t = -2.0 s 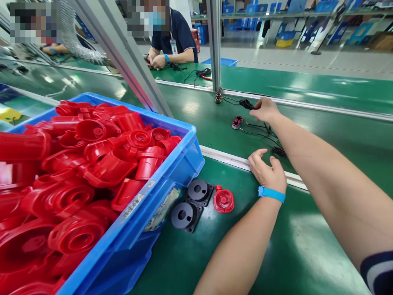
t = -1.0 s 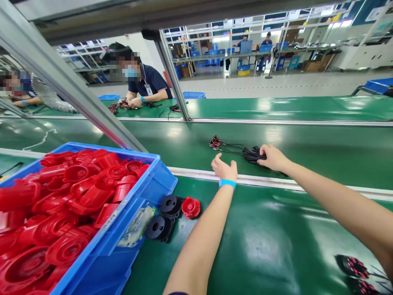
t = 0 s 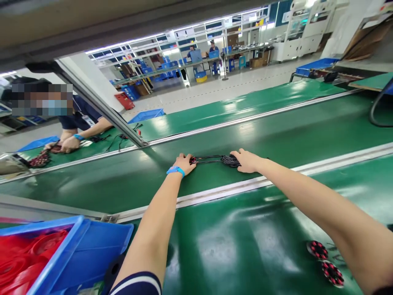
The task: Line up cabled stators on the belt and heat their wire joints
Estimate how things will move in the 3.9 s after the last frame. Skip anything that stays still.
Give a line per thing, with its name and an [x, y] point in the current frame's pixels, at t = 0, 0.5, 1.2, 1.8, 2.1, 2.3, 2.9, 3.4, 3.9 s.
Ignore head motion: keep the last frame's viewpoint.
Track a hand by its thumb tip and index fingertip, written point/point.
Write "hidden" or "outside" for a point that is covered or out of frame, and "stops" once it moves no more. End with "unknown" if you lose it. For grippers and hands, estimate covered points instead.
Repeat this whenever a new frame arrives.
pink stator with black cable: hidden hidden hidden hidden hidden hidden [301, 205] [294, 199] [294, 199]
left hand: [194, 163]/[192, 158] [260, 199]/[255, 190] [281, 210]/[280, 199] [277, 208]/[275, 204] [276, 210]/[274, 205] [276, 210]/[274, 206] [310, 246]/[304, 235] [305, 224]/[300, 222] [290, 203]/[282, 188]
right hand: [239, 167]/[230, 153] [362, 195]/[326, 168] [378, 197]/[368, 189] [392, 189]/[384, 183] [372, 188]/[367, 182] [358, 184]/[349, 178] outside outside/[384, 185] unknown

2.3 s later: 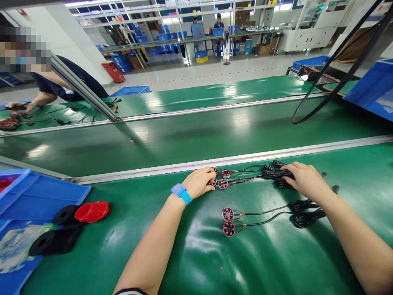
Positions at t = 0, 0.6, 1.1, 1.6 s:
left hand: [214, 188]/[211, 184] [223, 214]/[221, 206] [227, 199]/[226, 198] [225, 184]/[225, 172]
right hand: [284, 174]/[282, 170] [311, 188]/[308, 183] [304, 197]/[302, 176] unknown

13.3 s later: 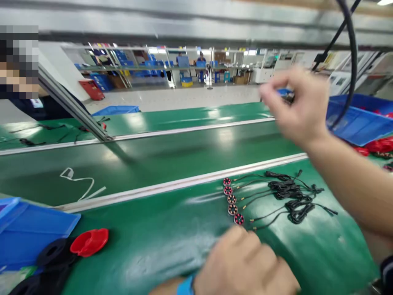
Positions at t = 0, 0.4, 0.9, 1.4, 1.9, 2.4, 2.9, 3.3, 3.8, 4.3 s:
pink stator with black cable: hidden [243, 234] [243, 254] [246, 264] stops
pink stator with black cable: [239, 219] [240, 220] [240, 238] [242, 246] stops
copper-coil stator with black cable: [233, 210] [233, 210] [233, 210] [232, 210] [237, 218] [236, 226] stops
copper-coil stator with black cable: [232, 200] [232, 200] [232, 200] [232, 200] [232, 200] [232, 200] [232, 203] [234, 205] [233, 213] [233, 213]
left hand: [294, 285]/[281, 282] [244, 242]/[243, 233] [257, 275]/[242, 261] [235, 218]/[232, 211] [240, 221]/[239, 215] [237, 219]/[233, 208] [232, 208]/[230, 207] [236, 211]/[233, 208] [227, 199]/[227, 193] [227, 200]/[226, 198]
right hand: [266, 90]/[262, 92] [261, 209]/[260, 212] [260, 222]/[259, 224] [243, 214]/[237, 206] [244, 214]/[243, 216] [252, 199]/[244, 197] [239, 206]/[237, 203] [238, 198]/[238, 203] [243, 196]/[235, 186] [237, 199]/[235, 195]

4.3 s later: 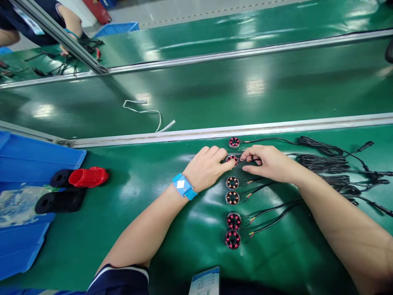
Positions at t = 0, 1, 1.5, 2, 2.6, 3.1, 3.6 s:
pink stator with black cable: [232, 161] [233, 170] stops
pink stator with black cable: [234, 143] [235, 142] [232, 148] [235, 151] [234, 157] stops
left hand: [229, 165]/[230, 163] [232, 150]/[233, 142] [224, 148]/[230, 149] [227, 152]/[234, 153] [237, 171]/[233, 160] [193, 171]/[189, 163] [193, 172]/[190, 167]
right hand: [244, 168]/[242, 162] [257, 145]/[250, 136] [244, 151]/[241, 144] [246, 143]/[244, 147] [302, 134]/[300, 127] [307, 151]/[301, 144] [314, 158]/[306, 151]

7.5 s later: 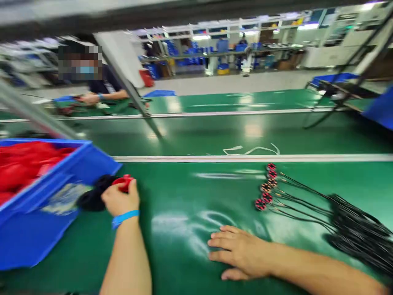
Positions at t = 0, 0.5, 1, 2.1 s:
red plastic housing: [124, 183] [169, 202] [231, 229] [234, 233]
pink stator with black cable: [260, 205] [261, 205] [244, 218] [236, 232]
right hand: [223, 286]/[209, 261] [264, 215]/[262, 197] [247, 226]/[244, 211] [248, 245]/[241, 237]

